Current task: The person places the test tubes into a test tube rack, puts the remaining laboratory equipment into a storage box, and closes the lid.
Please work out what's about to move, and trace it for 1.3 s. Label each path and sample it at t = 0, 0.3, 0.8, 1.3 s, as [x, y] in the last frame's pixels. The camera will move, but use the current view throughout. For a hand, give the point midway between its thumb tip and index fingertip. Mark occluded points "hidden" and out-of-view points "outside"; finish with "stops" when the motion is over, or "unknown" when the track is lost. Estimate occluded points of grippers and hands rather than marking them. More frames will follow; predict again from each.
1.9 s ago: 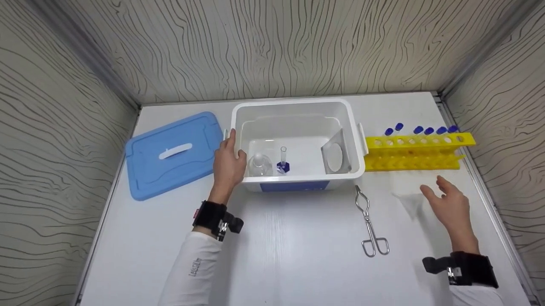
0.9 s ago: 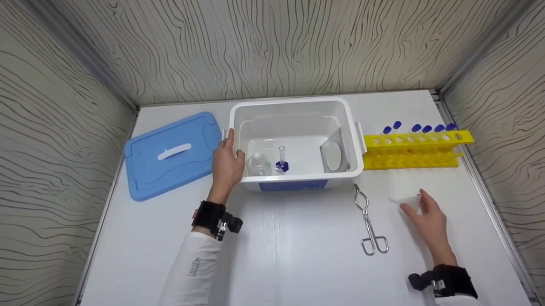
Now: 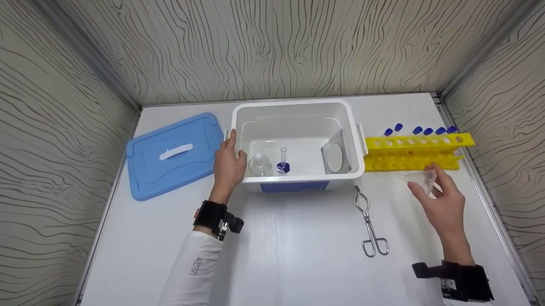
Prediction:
clear plastic funnel: [421, 180] [414, 159] [375, 133] [335, 125]
right hand: [426, 178] [418, 159] [381, 133] [343, 125]

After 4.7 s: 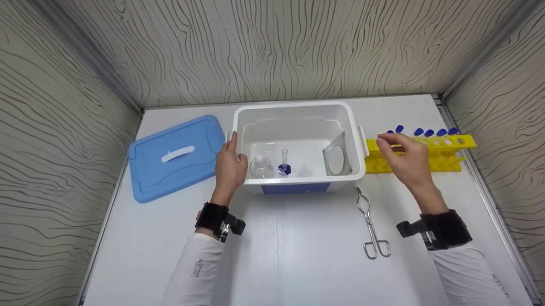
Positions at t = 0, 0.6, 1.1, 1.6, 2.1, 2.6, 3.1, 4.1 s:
metal crucible tongs: [370, 224] [370, 224] [370, 224] [371, 224] [374, 222] [374, 222] [383, 208] [391, 148]
right hand: [384, 148] [386, 185] [375, 212] [375, 229] [379, 230] [378, 230] [388, 214] [396, 154]

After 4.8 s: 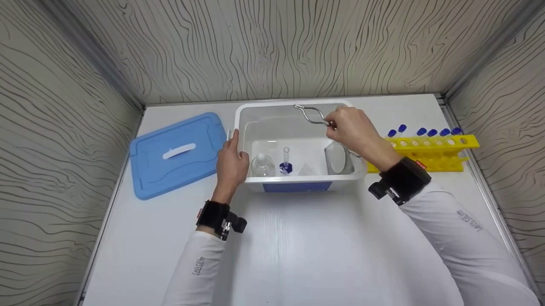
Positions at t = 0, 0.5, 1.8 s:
metal crucible tongs: hidden [321, 136] [324, 153]

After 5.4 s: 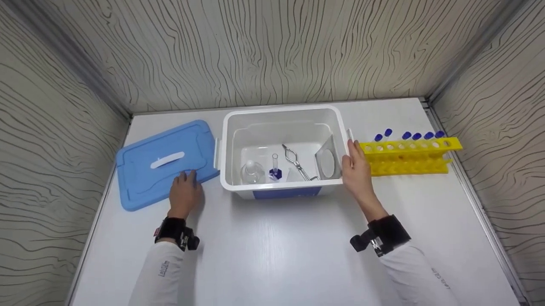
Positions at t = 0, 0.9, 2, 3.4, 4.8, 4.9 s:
blue box lid with white handle: [168, 163] [168, 174] [167, 185] [170, 193] stops
left hand: [202, 185] [198, 201] [189, 204] [186, 199] [181, 197] [181, 197]

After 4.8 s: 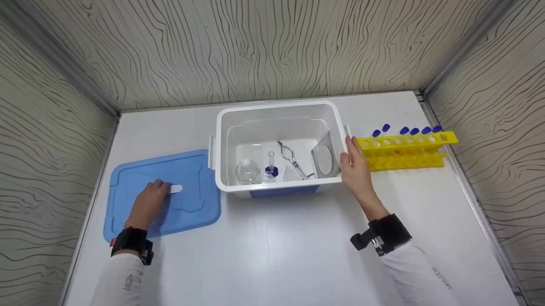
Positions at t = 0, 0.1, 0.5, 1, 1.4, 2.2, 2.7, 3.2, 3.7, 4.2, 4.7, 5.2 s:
blue box lid with white handle: [163, 193] [163, 193] [155, 192] [143, 185] [133, 170] [169, 139] [218, 138] [244, 142] [261, 143] [260, 144] [259, 143] [264, 144]
left hand: [174, 198] [175, 197] [166, 198] [152, 191] [141, 177] [176, 144] [223, 143] [251, 146] [269, 147] [236, 136] [196, 156] [205, 161]

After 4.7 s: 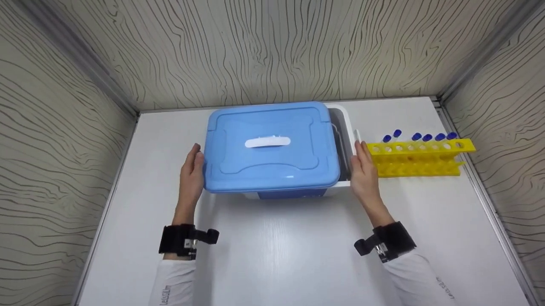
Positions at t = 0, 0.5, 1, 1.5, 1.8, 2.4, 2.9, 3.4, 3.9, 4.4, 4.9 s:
blue box lid with white handle: [269, 145] [274, 146] [283, 146] [291, 145] stops
left hand: [207, 155] [215, 161] [224, 160] [232, 159] [233, 159] [216, 160] [226, 159] [226, 156] [224, 155] [221, 153] [224, 150]
right hand: [361, 154] [362, 154] [365, 155] [367, 155] [367, 156] [379, 156] [378, 152] [376, 147] [378, 145] [383, 142] [378, 140]

